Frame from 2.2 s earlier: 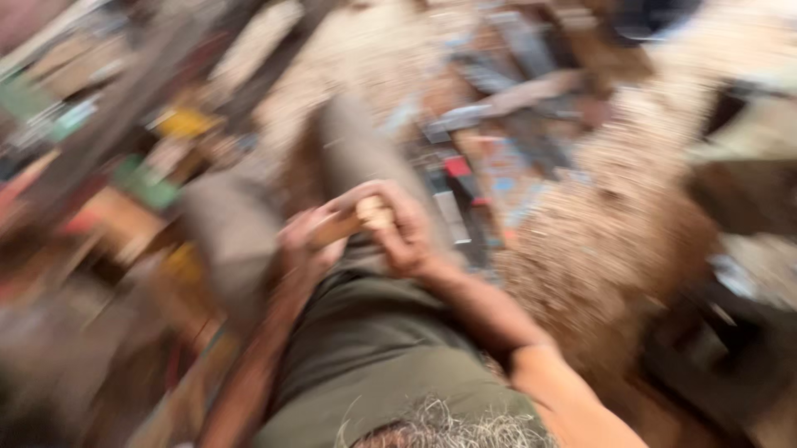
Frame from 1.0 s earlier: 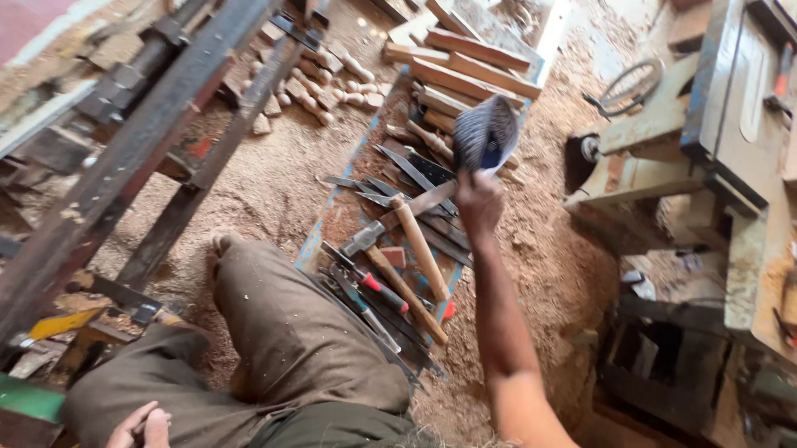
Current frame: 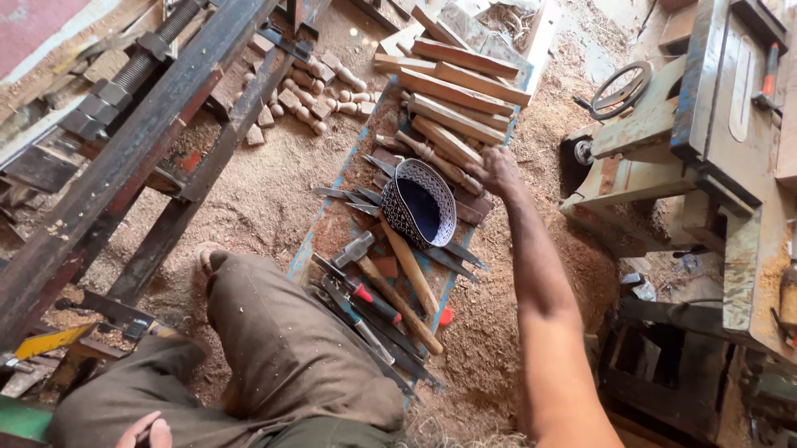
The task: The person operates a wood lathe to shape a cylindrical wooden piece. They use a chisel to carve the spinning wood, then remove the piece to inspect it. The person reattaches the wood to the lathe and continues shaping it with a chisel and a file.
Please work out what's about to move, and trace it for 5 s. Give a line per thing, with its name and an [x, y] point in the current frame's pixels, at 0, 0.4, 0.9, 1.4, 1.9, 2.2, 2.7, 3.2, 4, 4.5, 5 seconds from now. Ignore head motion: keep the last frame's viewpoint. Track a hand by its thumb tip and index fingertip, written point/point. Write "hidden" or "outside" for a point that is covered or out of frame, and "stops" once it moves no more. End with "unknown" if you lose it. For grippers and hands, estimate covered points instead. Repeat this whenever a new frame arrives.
long wooden blank: [457, 119] [459, 142] [315, 328] outside outside outside outside outside outside outside outside
wooden-handled steel hammer: [389, 296] [389, 296] [389, 296] [389, 296] [389, 296] [389, 296] [389, 296] [389, 296] [389, 296] [385, 280] [383, 265]
left hand: [163, 395]/[158, 388] [174, 436]/[166, 411] [217, 382]/[208, 338] [224, 412]/[171, 415] [82, 352]/outside outside outside outside outside unknown
right hand: [465, 165]/[478, 158] [437, 139]/[441, 114] [379, 226]/[372, 199] [255, 352]/[237, 334] [70, 312]/[20, 305] [12, 288]/outside [38, 258]/outside [22, 248]/outside [7, 209]/outside unknown

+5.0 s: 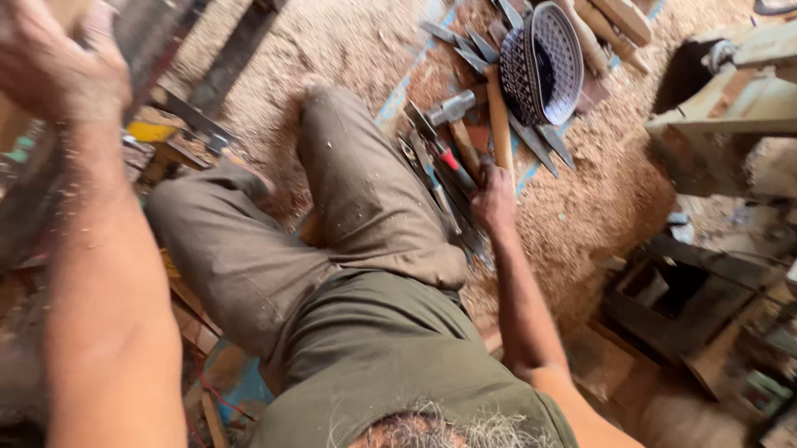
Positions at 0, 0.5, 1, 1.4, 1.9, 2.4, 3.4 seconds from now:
long wooden blank: [57, 29] [54, 41] [40, 71] [33, 90] [39, 88] [18, 79] [42, 123]
wooden-handled steel hammer: [468, 149] [481, 166] outside [189, 32] [307, 98] [460, 211] [387, 161]
right hand: [481, 185]/[489, 157] [467, 176]/[467, 173] [337, 27]/[344, 21] [212, 65]/[204, 39] [314, 124]/[317, 113] [448, 217]/[457, 209] outside

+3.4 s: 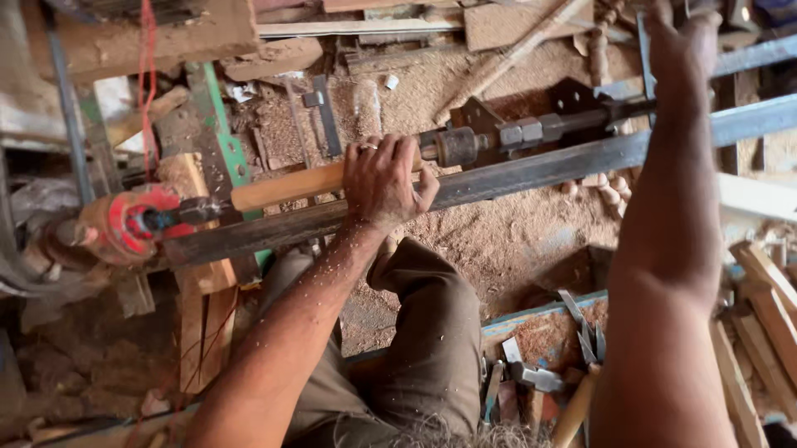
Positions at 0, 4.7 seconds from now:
long wooden blank: [324, 179] [295, 198]
left hand: [422, 165]/[409, 148] [381, 183]/[371, 155]

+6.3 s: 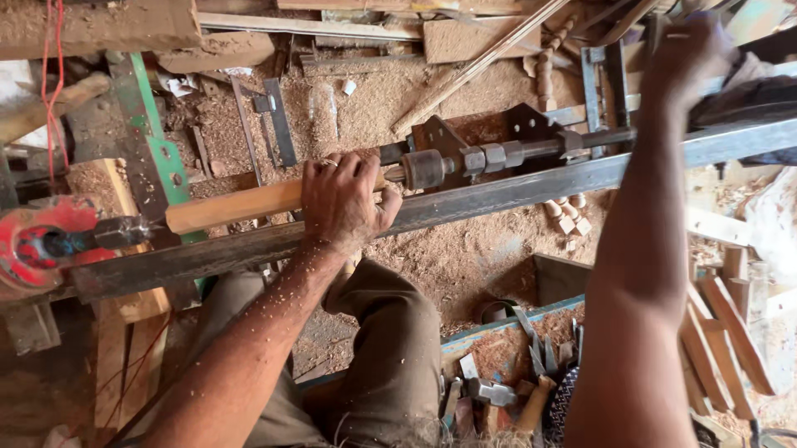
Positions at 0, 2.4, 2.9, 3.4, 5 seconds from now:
long wooden blank: [274, 199] [244, 204] stops

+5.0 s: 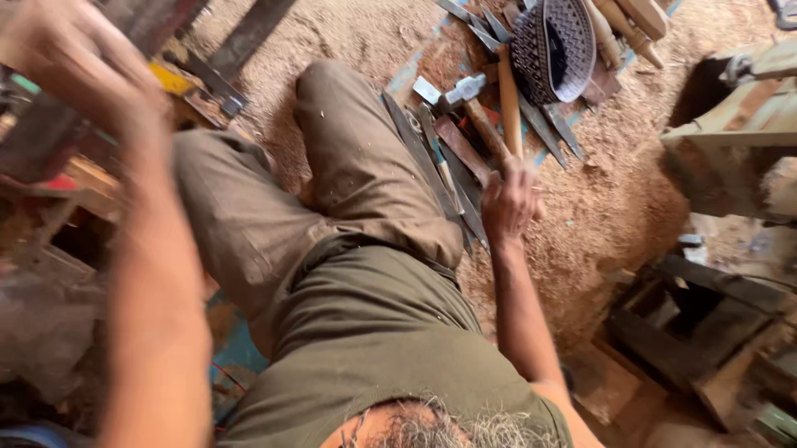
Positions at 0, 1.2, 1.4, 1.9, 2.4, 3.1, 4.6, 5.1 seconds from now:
flat pointed steel chisel: [411, 143] [376, 190] [379, 199] [411, 216] [407, 229] [400, 222] [400, 236] [404, 243]
left hand: [127, 39]/[130, 29] [334, 186]/[345, 160] [338, 212]/[340, 198] [366, 229]/[352, 208] [373, 225]/[351, 217] [364, 218]/[339, 234] [332, 217]/[351, 209] [331, 225]/[364, 224]
right hand: [486, 175]/[499, 166] [417, 223]/[415, 201] [421, 198]/[408, 198] [444, 196]/[444, 215] [442, 232]/[438, 248] [437, 227]/[432, 246] [438, 240]/[442, 259] [441, 249]/[445, 265]

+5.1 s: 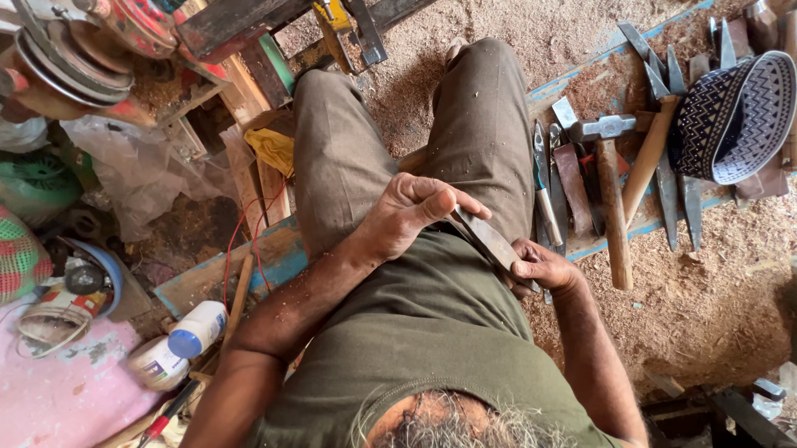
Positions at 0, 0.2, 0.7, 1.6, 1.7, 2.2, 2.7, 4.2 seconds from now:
flat pointed steel chisel: [492, 244] [469, 213] [409, 202] [381, 216] [382, 215] [381, 212] [380, 210] outside
left hand: [451, 195]/[478, 208] [441, 187]/[472, 180] [285, 140]/[295, 165] [268, 180]/[271, 200] [273, 184]/[275, 202] [274, 190]/[273, 211] [257, 185]/[264, 214] outside
right hand: [521, 267]/[514, 283] [499, 251]/[503, 275] [535, 261]/[516, 232] [483, 225]/[474, 210] [483, 225]/[474, 213] [482, 215]/[475, 217] [492, 206]/[478, 212] outside

